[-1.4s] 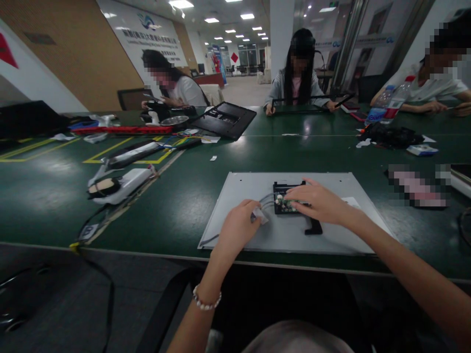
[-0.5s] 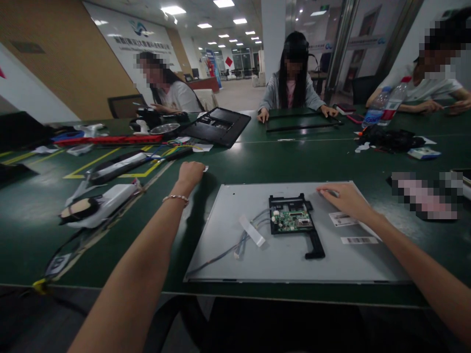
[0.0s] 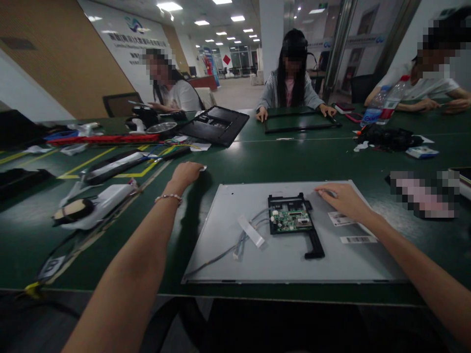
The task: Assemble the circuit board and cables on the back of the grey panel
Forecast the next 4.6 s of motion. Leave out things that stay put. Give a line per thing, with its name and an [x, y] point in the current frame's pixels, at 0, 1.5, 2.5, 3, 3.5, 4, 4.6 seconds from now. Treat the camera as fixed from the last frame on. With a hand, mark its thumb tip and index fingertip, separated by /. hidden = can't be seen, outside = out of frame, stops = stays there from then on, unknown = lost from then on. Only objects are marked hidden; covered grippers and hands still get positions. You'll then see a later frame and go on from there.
small white tape piece: [203, 169] hidden [292, 195] [293, 196] [294, 196] [295, 197] hidden
left hand: [197, 172]/[202, 169] [282, 194]/[286, 193] [284, 228]/[292, 196] [285, 228]/[292, 198] [286, 229]/[292, 199] [286, 229]/[289, 195] [297, 224]/[300, 197]
right hand: [321, 193]/[313, 192] [292, 195]/[282, 191] [301, 197]/[295, 198] [298, 199]/[293, 200] [296, 201]/[291, 200] [330, 208]/[321, 190] [340, 237]/[327, 213]

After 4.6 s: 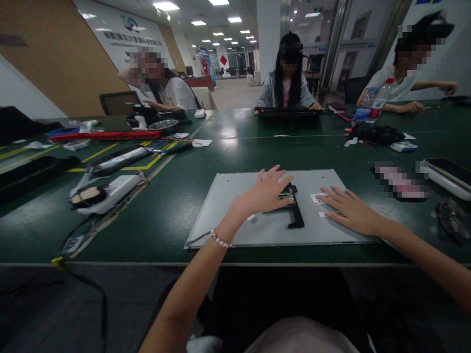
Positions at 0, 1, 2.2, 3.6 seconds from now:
grey metal panel: [281, 208] [230, 194] [221, 193] [221, 193]
green circuit board in black bracket: [282, 197] [228, 186] [212, 174] [216, 170]
left hand: [290, 202]/[293, 180] [257, 213]/[260, 195] [229, 180]/[226, 170] [215, 160]/[217, 159]
right hand: [327, 215]/[316, 197] [266, 200]/[265, 185] [255, 198]/[256, 185] [255, 197]/[255, 185]

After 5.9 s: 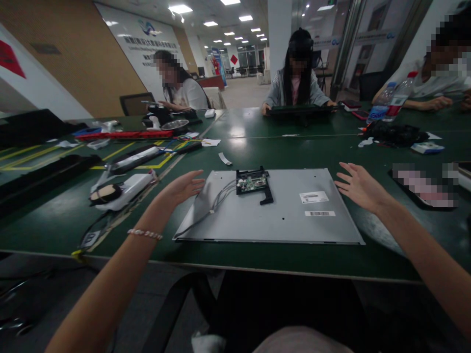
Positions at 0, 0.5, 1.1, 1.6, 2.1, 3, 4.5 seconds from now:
grey metal panel: [269, 205] [287, 207] [300, 210] [311, 213] stops
green circuit board in black bracket: [252, 182] [252, 182] [252, 182] [252, 182] [252, 182] [252, 182] [304, 196]
right hand: [348, 164]/[341, 163] [352, 169]/[350, 165] [354, 177]/[358, 166] [358, 181]/[363, 169] [335, 190]/[331, 177] [318, 195]/[308, 180] [331, 214]/[319, 199]

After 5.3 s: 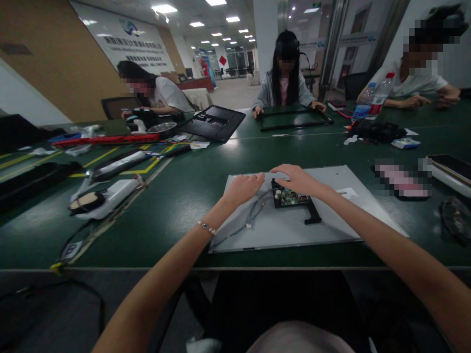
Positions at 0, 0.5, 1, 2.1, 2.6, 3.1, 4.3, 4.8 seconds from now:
long white tape strip: hidden hidden hidden [249, 185] [247, 184] [249, 182] [257, 202] [258, 204]
left hand: [260, 182]/[259, 181] [272, 172]/[270, 174] [282, 194]/[278, 167] [247, 174]/[243, 158] [239, 181]/[242, 171] [239, 174]/[242, 173] [250, 198]/[257, 191] [256, 205]/[258, 203]
right hand: [277, 180]/[269, 174] [275, 174]/[275, 168] [295, 173]/[291, 176] [297, 179]/[288, 173] [299, 176]/[290, 169] [300, 175]/[292, 169] [269, 214]/[265, 218] [270, 216]/[265, 219]

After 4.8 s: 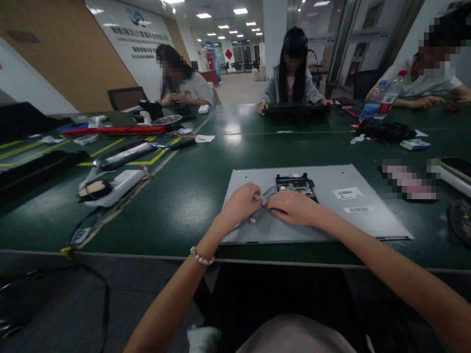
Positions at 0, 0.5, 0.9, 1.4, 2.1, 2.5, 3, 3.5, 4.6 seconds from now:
grey metal panel: [303, 203] [303, 203] [303, 203] [295, 204] [273, 199] [249, 192] [231, 189] stops
green circuit board in black bracket: [296, 188] [296, 188] [296, 188] [296, 188] [296, 188] [296, 188] [296, 188] [296, 188] [222, 171]
long white tape strip: [261, 199] [264, 200] [264, 201] [239, 194] [197, 182] stops
left hand: [259, 200]/[261, 198] [264, 203]/[262, 200] [269, 208]/[262, 198] [279, 208]/[273, 197] [275, 215]/[279, 219] [273, 216]/[278, 219] [273, 217]/[279, 221] [249, 200]/[254, 193] [233, 181]/[229, 172]
right hand: [273, 211]/[269, 214] [274, 225]/[272, 222] [329, 201]/[318, 186] [349, 208]/[340, 191] [318, 205]/[307, 191] [286, 198]/[280, 186] [266, 196]/[262, 184] [261, 193]/[258, 183] [260, 193]/[258, 183]

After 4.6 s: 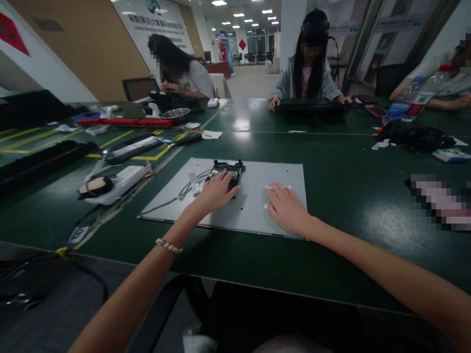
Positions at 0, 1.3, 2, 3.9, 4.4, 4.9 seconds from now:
grey metal panel: [234, 194] [234, 194] [234, 194] [234, 194] [251, 206] [269, 207]
green circuit board in black bracket: [227, 176] [231, 171] [229, 186] stops
left hand: [238, 187]/[234, 175] [231, 163]/[236, 161] [192, 170]/[193, 162] unknown
right hand: [268, 204]/[266, 190] [268, 203]/[266, 190] [270, 207]/[267, 193] [276, 212]/[272, 196] [322, 189]/[316, 175] [367, 164]/[347, 163]

